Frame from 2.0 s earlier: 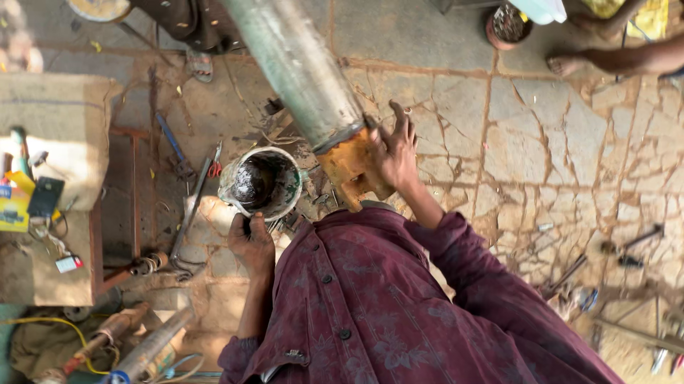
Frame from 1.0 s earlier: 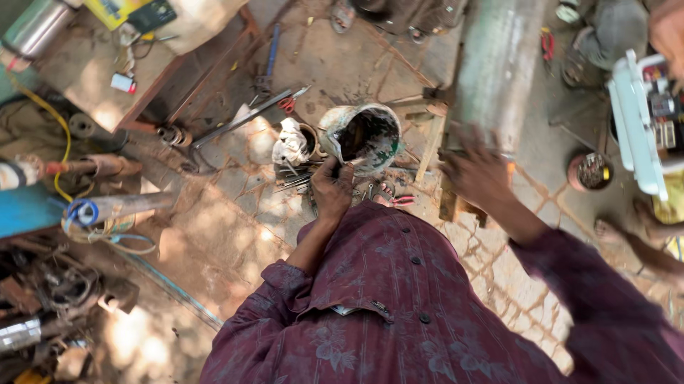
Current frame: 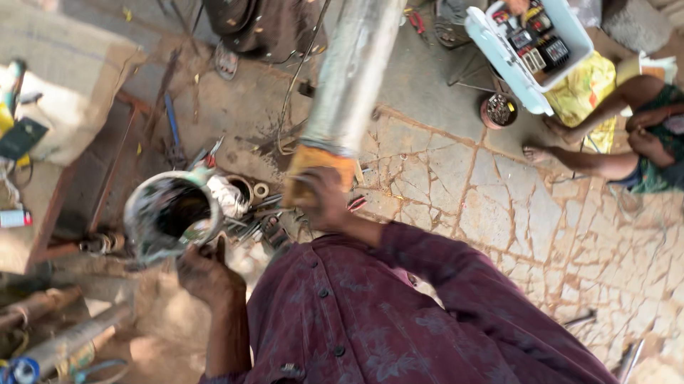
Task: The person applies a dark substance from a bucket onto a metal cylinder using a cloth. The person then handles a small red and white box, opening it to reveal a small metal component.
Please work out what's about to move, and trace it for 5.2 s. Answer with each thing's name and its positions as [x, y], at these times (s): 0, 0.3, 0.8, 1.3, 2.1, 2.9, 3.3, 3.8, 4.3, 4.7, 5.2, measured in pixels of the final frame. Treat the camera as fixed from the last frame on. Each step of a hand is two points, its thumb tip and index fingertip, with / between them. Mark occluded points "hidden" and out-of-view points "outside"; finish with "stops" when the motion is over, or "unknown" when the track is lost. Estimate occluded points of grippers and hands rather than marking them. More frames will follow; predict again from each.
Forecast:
paint-stained white and green plastic mug: [174, 215] [184, 195] [232, 186] [270, 178] [268, 173] [270, 177] [244, 176] [254, 178] [258, 183] [256, 182] [253, 184]
long steel cylinder with orange ends: [353, 69] [385, 80] [373, 78] [347, 77] [349, 104] stops
left hand: [188, 246]/[201, 249] [206, 232]/[200, 234] [254, 238]/[234, 219] [265, 211]/[259, 215] [259, 204]/[270, 205] [257, 200]/[268, 208] [232, 203]/[240, 209] [242, 206]/[250, 214] [246, 210]/[255, 214] [249, 209]/[256, 217] [250, 210]/[259, 218]
right hand: [299, 204]/[299, 176] [245, 248]/[228, 228] [265, 251]/[246, 238] [368, 191]/[370, 182] [285, 234]/[277, 215] [286, 234]/[277, 223] [382, 181]/[376, 177] [383, 180]/[380, 170] [379, 172]/[374, 164] [363, 170]/[367, 163] [371, 169]/[368, 160]

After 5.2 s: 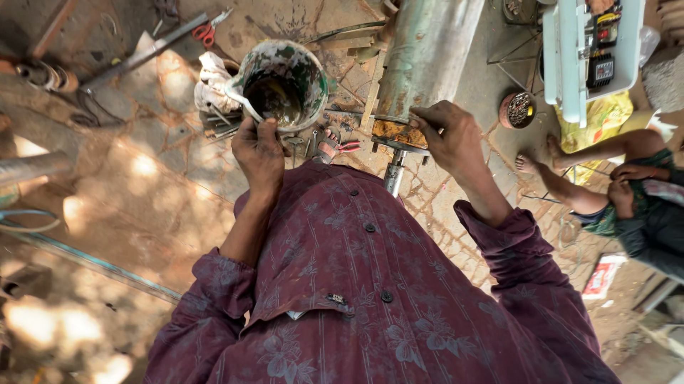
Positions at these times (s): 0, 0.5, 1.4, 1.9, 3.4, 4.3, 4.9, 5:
paint-stained white and green plastic mug: [281, 86] [279, 89] [283, 87] [282, 89] [284, 87] [285, 87] [301, 67] [301, 67]
left hand: [268, 117]/[274, 131] [271, 119]/[274, 139] [273, 116]/[275, 135] [268, 119]/[274, 132] [267, 113]/[271, 126] [268, 114]/[270, 127] [291, 116]/[278, 130] [284, 116]/[273, 132]
right hand: [413, 123]/[413, 112] [406, 123]/[405, 117] [406, 131]/[408, 125] [394, 134]/[399, 130] [394, 127]/[416, 121] [415, 130]/[431, 111] [285, 85]/[291, 78] [283, 80]/[288, 75]

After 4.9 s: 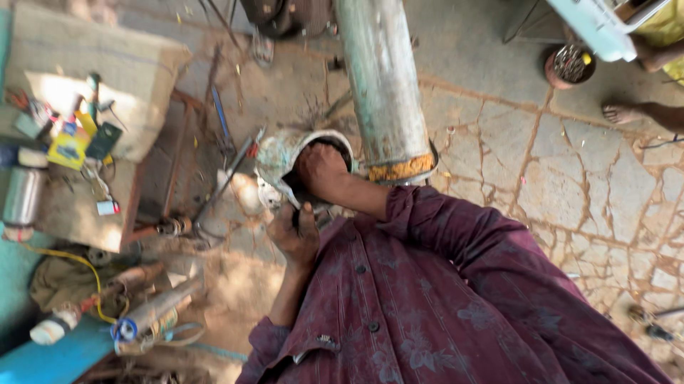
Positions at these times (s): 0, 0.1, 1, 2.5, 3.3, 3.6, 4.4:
paint-stained white and green plastic mug: [298, 163] [298, 163] [307, 164] [315, 169] stops
right hand: [307, 170]/[310, 162] [303, 168]/[306, 162] [344, 177]/[353, 170] [421, 163]/[429, 148] [450, 182]/[425, 155] [441, 197]/[424, 160] [452, 188]/[427, 160]

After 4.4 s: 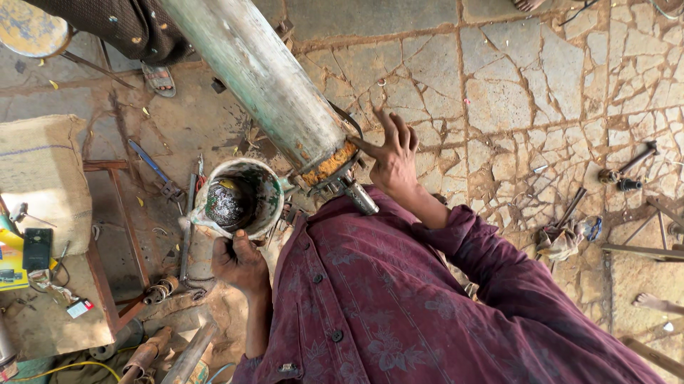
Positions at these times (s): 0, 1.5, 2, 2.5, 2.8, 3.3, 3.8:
paint-stained white and green plastic mug: [240, 199] [205, 208] [205, 206] [205, 206] [205, 207] [209, 203] [210, 201]
left hand: [236, 233]/[243, 253] [212, 236]/[225, 239] [213, 238]/[226, 242] [212, 236]/[224, 238] stops
right hand: [385, 158]/[349, 142] [298, 178]/[285, 171] [364, 135]/[360, 130] [353, 136]/[352, 131] [350, 135]/[345, 134] [364, 155]/[346, 132] [345, 143]/[342, 131]

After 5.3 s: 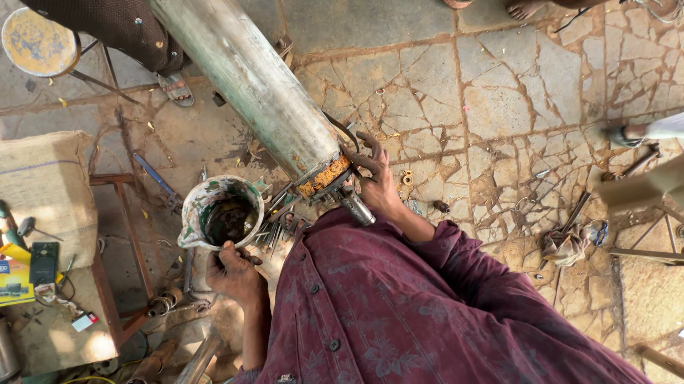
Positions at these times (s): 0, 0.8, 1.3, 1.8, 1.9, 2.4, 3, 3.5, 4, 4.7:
paint-stained white and green plastic mug: [222, 213] [225, 211] [224, 213] [226, 216] [226, 213] [220, 208] [229, 223] [233, 217] [237, 216] [239, 217]
left hand: [225, 245]/[236, 249] [228, 241]/[239, 246] [227, 242]/[238, 250] [230, 245]/[237, 246] [231, 245]/[238, 245] [245, 250]/[244, 264] [233, 254]/[244, 264] [234, 249]/[244, 261] [236, 250]/[244, 253] [240, 249]/[248, 268]
right hand: [365, 179]/[339, 153] [360, 193]/[329, 166] [370, 183]/[338, 159] [359, 171]/[324, 146] [357, 162]/[322, 135] [244, 221]/[237, 209] [335, 188]/[335, 155] [327, 194]/[320, 170] [335, 189]/[330, 167] [364, 159]/[348, 154]

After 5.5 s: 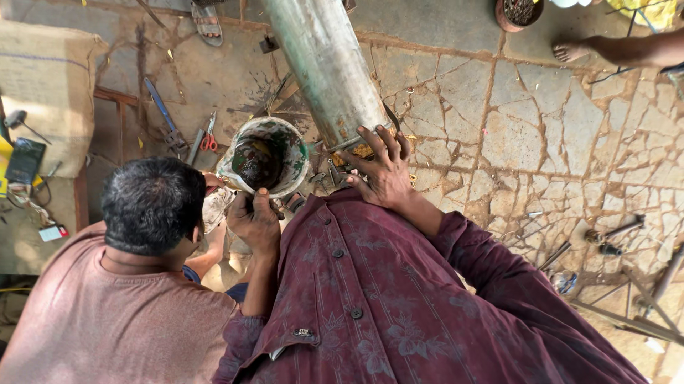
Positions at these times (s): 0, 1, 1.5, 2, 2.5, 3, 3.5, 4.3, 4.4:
paint-stained white and green plastic mug: [265, 157] [266, 155] [265, 154] [269, 155] [271, 156] [269, 159] [264, 163] [256, 166] [255, 166]
left hand: [261, 189]/[264, 202] [264, 183]/[269, 200] [267, 184]/[273, 200] [275, 187]/[275, 199] [275, 189]/[277, 205] [271, 188]/[276, 202] [270, 191]/[275, 207] [264, 193]/[271, 210] [263, 193]/[271, 212]
right hand: [345, 180]/[340, 156] [354, 145]/[346, 142] [365, 146]/[355, 134] [344, 166]/[338, 143] [316, 173]/[292, 152] [398, 162]/[367, 139] [376, 161]/[358, 138] [362, 168]/[342, 143] [374, 153]/[357, 127]

